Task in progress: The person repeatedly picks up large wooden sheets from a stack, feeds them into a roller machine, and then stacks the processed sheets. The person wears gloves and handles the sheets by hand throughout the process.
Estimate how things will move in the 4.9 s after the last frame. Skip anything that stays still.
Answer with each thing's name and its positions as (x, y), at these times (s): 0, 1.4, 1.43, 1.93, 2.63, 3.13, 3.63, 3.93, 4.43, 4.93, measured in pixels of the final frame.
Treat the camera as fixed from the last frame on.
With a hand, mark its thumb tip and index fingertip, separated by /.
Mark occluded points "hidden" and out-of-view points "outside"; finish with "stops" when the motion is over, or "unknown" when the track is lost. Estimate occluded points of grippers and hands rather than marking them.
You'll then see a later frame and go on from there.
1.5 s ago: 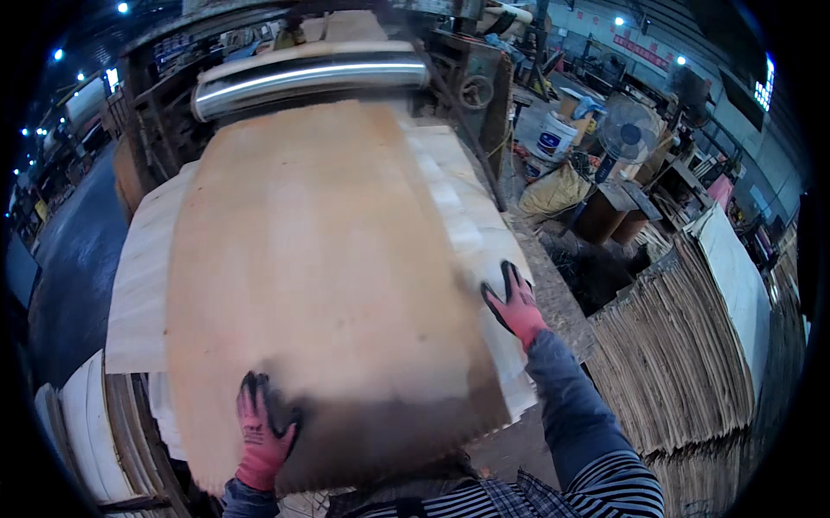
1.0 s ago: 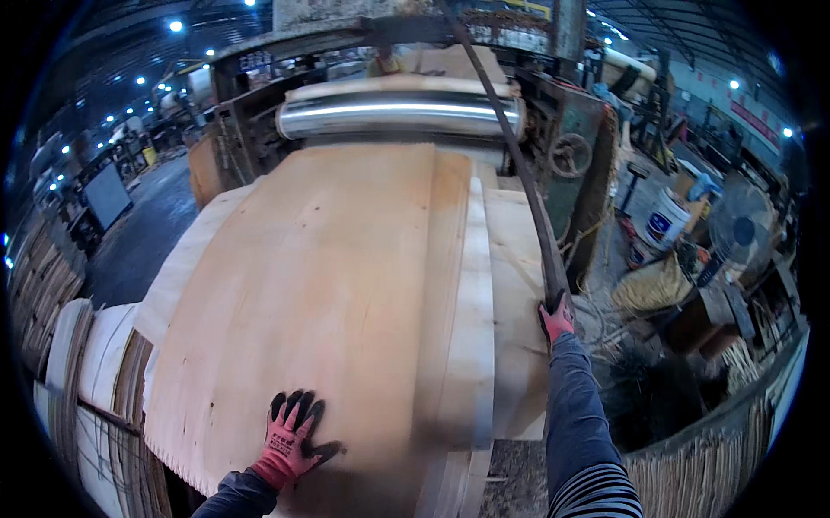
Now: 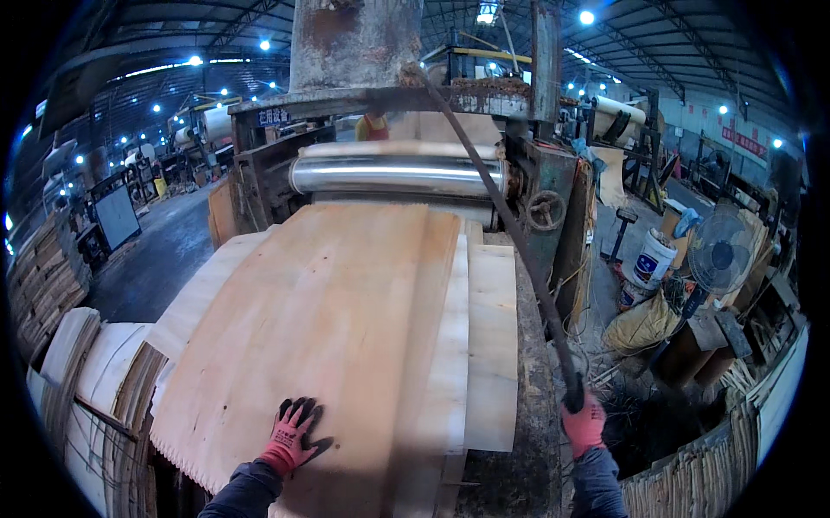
long dark metal lever: (512, 227) (530, 292) (542, 289) (296, 243) stops
tan veneer sheet with serrated ends: (311, 334) (292, 350) (292, 350) (226, 387) (187, 357) (136, 343) (167, 305) (254, 257) (190, 253) hidden
pale veneer sheet with dark streaks: hidden hidden hidden hidden hidden (127, 386) (127, 386) (127, 386) (145, 324) (118, 321)
left hand: (323, 447)/(319, 409) (499, 421)/(495, 390) (486, 427)/(483, 392) (180, 428)/(166, 409) (158, 404)/(168, 405) (130, 361)/(138, 351) (175, 430)/(175, 406) (166, 423)/(167, 403) (159, 410)/(171, 401) (132, 404)/(148, 399)
right hand: (563, 405)/(581, 381) (488, 493)/(508, 480) (491, 485)/(514, 472) outside/(373, 493) outside/(332, 490) (265, 502)/(257, 479) (244, 438)/(241, 418) (309, 320)/(314, 301) (233, 451)/(237, 414) (186, 498)/(200, 487)

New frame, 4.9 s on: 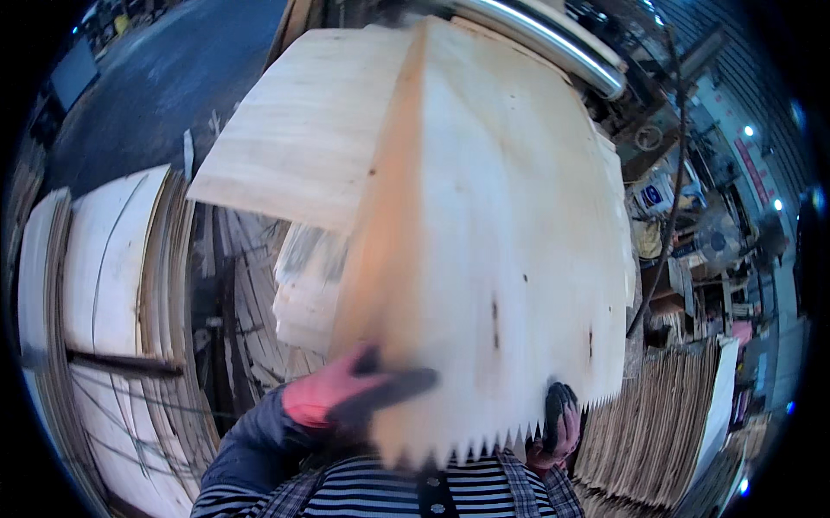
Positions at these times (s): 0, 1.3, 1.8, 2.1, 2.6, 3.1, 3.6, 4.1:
pale veneer sheet with dark streaks: (512, 220) (480, 51) hidden hidden hidden hidden hidden hidden
pinkish veneer sheet with small knots: (383, 246) (453, 224) (469, 185) (475, 112) (497, 67) hidden hidden hidden
pale veneer sheet with small knots: hidden hidden hidden (447, 297) (461, 191) (508, 204) (487, 137) (498, 76)
left hand: (396, 385)/(410, 346) (406, 340)/(391, 300) (369, 340)/(359, 297) (364, 334)/(340, 288) (351, 312)/(337, 287) (452, 285)/(458, 260) (340, 336)/(319, 303) (338, 341)/(321, 306)
right hand: (531, 435)/(554, 405) (481, 402)/(504, 365) (551, 390)/(572, 365) (523, 245)/(537, 220) (480, 251)/(495, 214) (521, 403)/(540, 373) (561, 285)/(582, 258) (473, 217)/(485, 184)

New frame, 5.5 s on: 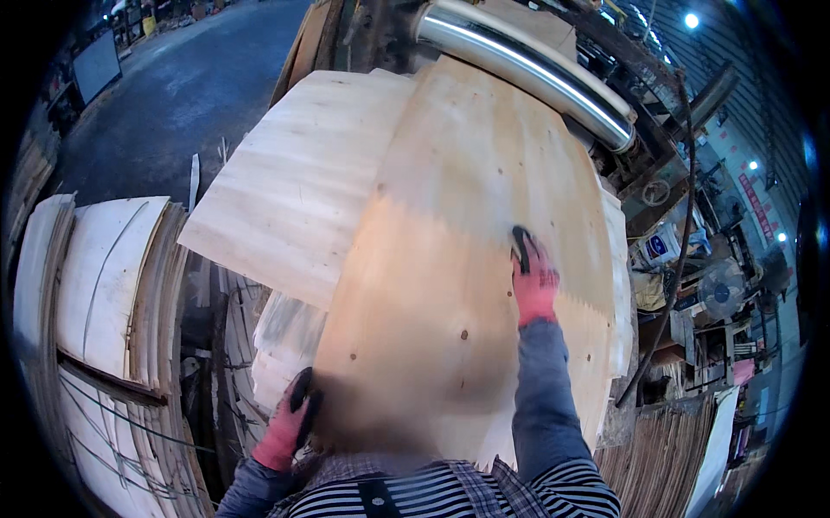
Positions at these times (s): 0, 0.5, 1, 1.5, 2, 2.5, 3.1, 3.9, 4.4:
yellowish veneer sheet with knots: (499, 168) (504, 110) hidden hidden hidden hidden hidden hidden hidden
cream veneer sheet with knots: (441, 304) (472, 274) (507, 353) (508, 217) (518, 134) (518, 134) hidden hidden hidden
pinkish orange veneer sheet: hidden hidden (372, 342) (372, 342) (372, 342) (466, 374) (491, 210) (507, 136) hidden
orange veneer sheet with dark knots: hidden hidden hidden hidden hidden (376, 326) (376, 326) (442, 324) (449, 312)
left hand: (318, 399)/(306, 373) (354, 440)/(356, 396) outside (335, 398)/(314, 355) (332, 407)/(316, 363) (401, 508)/(422, 465) (347, 423)/(337, 380) (361, 390)/(370, 364) (344, 399)/(343, 362)
right hand: (512, 260)/(522, 237) (452, 438)/(466, 404) (505, 492)/(510, 475) (500, 342)/(507, 313) (475, 351)/(497, 313) (504, 488)/(525, 470) (500, 332)/(515, 305) (455, 480)/(482, 448) (510, 471)/(543, 451)

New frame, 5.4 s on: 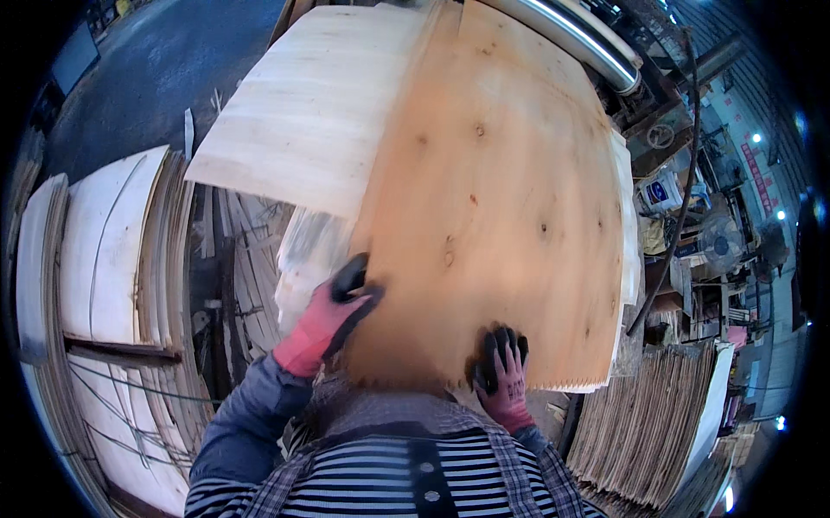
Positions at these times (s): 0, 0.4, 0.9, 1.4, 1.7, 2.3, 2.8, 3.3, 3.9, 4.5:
orange-brown knotty veneer sheet: (493, 207) (500, 228) (535, 95) (555, 54) (555, 54) hidden hidden hidden hidden hidden
pale knotty veneer sheet with tan edges: hidden hidden (476, 246) (512, 187) (556, 212) (584, 124) (656, 95) (656, 95) hidden hidden
tan veneer sheet with oval patch: hidden hidden hidden hidden (414, 183) (414, 183) (414, 183) (592, 222) (621, 190) (581, 105)
left hand: (374, 298)/(366, 269) (407, 294)/(429, 261) (365, 313)/(343, 274) (367, 289)/(363, 262) (503, 297)/(499, 258) (368, 309)/(344, 269) (353, 296)/(332, 259) (363, 280)/(348, 241) (367, 249)/(378, 220) (341, 289)/(330, 256)
right hand: (471, 379)/(492, 343) (561, 409)/(591, 381) (535, 208)/(550, 183) (479, 337)/(493, 302) (495, 407)/(519, 380) (548, 291)/(568, 264) (487, 218)/(507, 190) (448, 345)/(479, 316) (501, 368)/(527, 328) (480, 222)/(505, 192)

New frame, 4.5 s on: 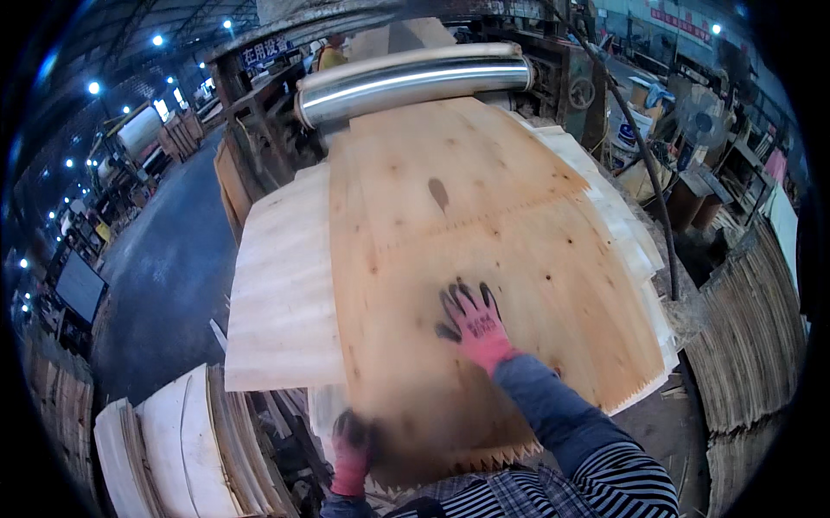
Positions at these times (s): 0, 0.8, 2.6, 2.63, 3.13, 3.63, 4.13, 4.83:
tan speckled veneer sheet: (499, 304) (473, 288) hidden hidden hidden hidden hidden hidden
golden brown veneer sheet: hidden hidden (427, 247) (428, 236) (445, 169) (445, 169) hidden hidden
whitish veneer sheet with orange edges: hidden hidden (447, 422) (447, 422) (447, 422) (448, 327) (438, 254) (409, 181)
left hand: (369, 432)/(350, 412) (350, 460)/(332, 401) (386, 442)/(360, 415) (394, 442)/(362, 416) (381, 433)/(356, 409) (385, 415)/(397, 396) (360, 429)/(347, 411) (383, 448)/(352, 427)
right hand: (444, 331)/(449, 294) (531, 471)/(534, 447) (505, 387)/(504, 349) (502, 372)/(500, 333) (438, 314)/(442, 277) (530, 472)/(541, 441) (501, 397)/(499, 362) (457, 350)/(458, 311)

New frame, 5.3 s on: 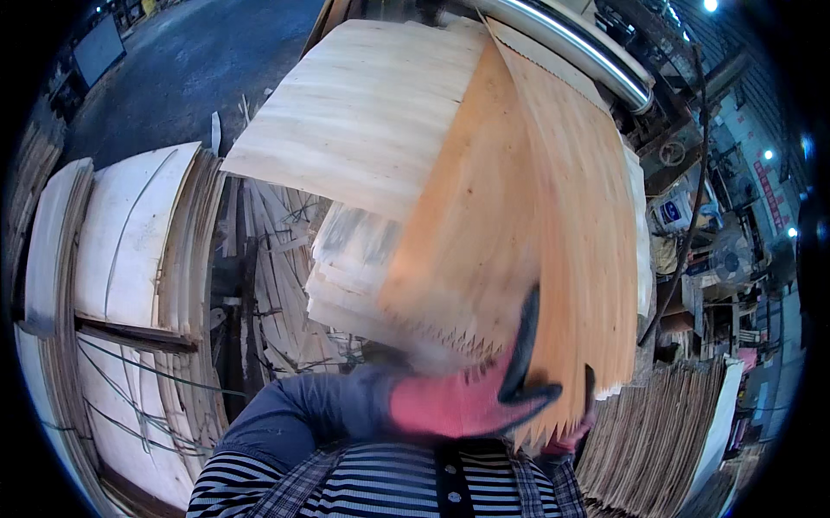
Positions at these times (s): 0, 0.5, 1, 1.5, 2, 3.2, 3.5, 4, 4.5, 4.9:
bright orange veneer sheet: (584, 220) (535, 147) (565, 125) (575, 184) (574, 236) hidden hidden hidden hidden hidden
left hand: (539, 388)/(524, 300) (369, 260)/(362, 232) (388, 280)/(385, 259) (328, 268)/(338, 254) (412, 435)/(422, 415) outside unknown
right hand: (585, 385)/(577, 364) (515, 319)/(531, 287) (530, 272)/(541, 245) (463, 360)/(478, 333) (436, 499)/(470, 485) unknown

